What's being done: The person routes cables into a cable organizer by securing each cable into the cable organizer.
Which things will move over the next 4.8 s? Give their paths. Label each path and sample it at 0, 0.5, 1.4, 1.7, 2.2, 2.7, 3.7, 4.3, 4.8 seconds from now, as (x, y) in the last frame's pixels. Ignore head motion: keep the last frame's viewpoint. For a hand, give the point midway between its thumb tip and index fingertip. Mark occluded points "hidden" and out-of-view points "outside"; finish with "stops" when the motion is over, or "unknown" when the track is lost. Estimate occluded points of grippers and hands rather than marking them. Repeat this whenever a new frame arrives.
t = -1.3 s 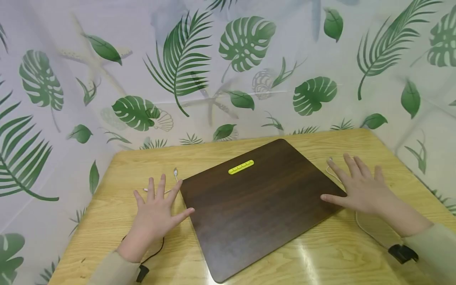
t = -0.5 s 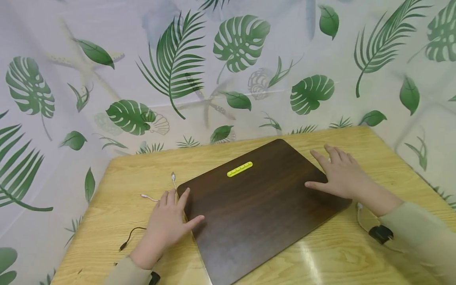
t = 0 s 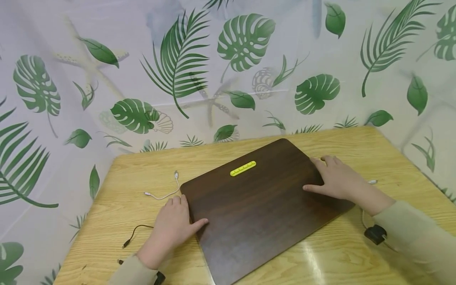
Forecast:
dark wooden board with yellow cable organizer: (261, 203) (261, 203) (262, 203) (262, 202) (261, 202) (259, 202) (255, 202) (250, 200) (248, 199)
left hand: (205, 203) (204, 212) (202, 212) (201, 210) (199, 199) (198, 194) (194, 187) (192, 184) (191, 183)
right hand: (308, 170) (314, 173) (314, 177) (314, 179) (319, 177) (324, 178) (325, 187) (323, 189) (320, 187)

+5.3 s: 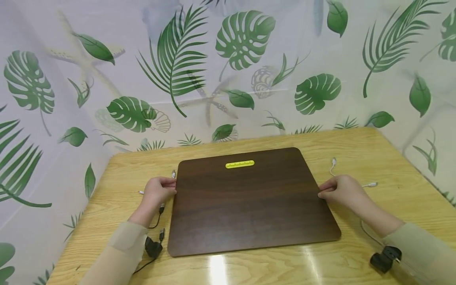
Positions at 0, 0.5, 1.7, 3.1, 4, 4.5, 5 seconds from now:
left hand: (188, 183) (188, 181) (167, 198) (148, 231) (145, 248) (145, 251) (149, 258)
right hand: (319, 188) (316, 185) (267, 185) (219, 206) (196, 219) (187, 228) (180, 232)

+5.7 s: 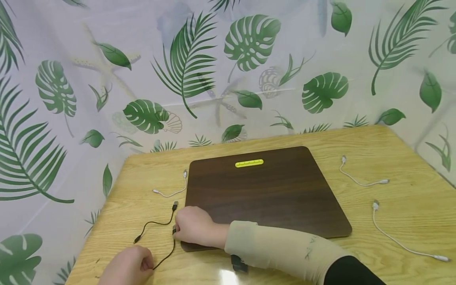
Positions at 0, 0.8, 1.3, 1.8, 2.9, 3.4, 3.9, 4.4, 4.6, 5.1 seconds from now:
black USB cable: (163, 260) (168, 261) (169, 260) (169, 258) (172, 249) (181, 243) (189, 232) (194, 221) (197, 218) (203, 209)
left hand: (167, 260) (171, 261) (169, 266) (171, 265) (178, 253) (186, 250) (194, 239) (201, 226) (204, 223) (210, 213)
right hand: (193, 227) (192, 227) (193, 228) (191, 230) (193, 222) (200, 215) (209, 205) (215, 195) (217, 192) (222, 184)

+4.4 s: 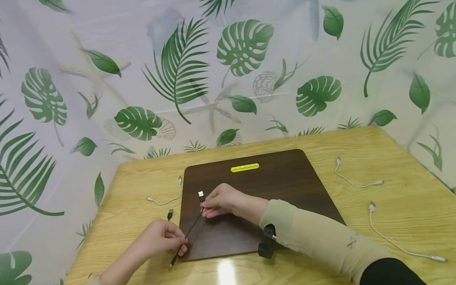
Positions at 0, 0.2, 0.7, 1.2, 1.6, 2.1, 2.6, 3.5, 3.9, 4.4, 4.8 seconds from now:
black USB cable: (190, 230) (193, 227) (198, 217) (209, 209) (213, 206) (219, 202) (223, 196) (229, 187) (230, 186) stops
left hand: (197, 235) (200, 232) (206, 221) (215, 213) (220, 211) (225, 208) (228, 201) (234, 193) (236, 191) stops
right hand: (211, 202) (213, 199) (218, 190) (227, 184) (231, 180) (235, 176) (239, 173) (242, 166) stops

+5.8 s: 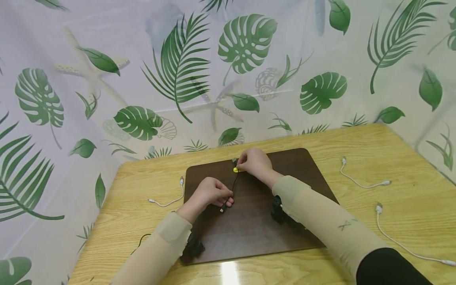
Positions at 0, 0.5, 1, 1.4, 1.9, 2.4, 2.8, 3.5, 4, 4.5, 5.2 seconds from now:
black USB cable: (234, 185) (232, 186) (231, 185) (228, 189) (229, 192) stops
left hand: (240, 192) (239, 192) (236, 191) (233, 192) (224, 194) (212, 194) (201, 195) (186, 200) (177, 209) (169, 215) (158, 224)
right hand: (244, 165) (244, 165) (244, 167) (244, 167) (245, 164) (238, 165) (232, 167) (215, 179) (207, 190) (200, 205) (192, 218)

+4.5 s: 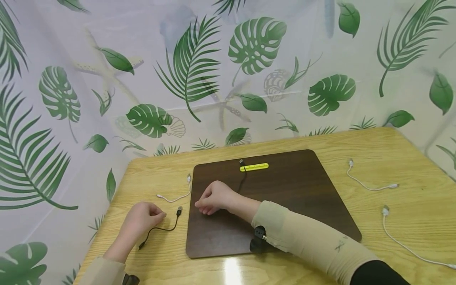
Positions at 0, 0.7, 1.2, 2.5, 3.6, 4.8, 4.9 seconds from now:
black USB cable: (161, 229) (161, 229) (161, 229) (169, 235) (175, 236) (188, 224) (190, 222)
left hand: (177, 211) (165, 219) (164, 223) (172, 242) (176, 242) (187, 232) (189, 230)
right hand: (207, 202) (199, 215) (197, 216) (194, 215) (196, 215) (202, 200) (203, 198)

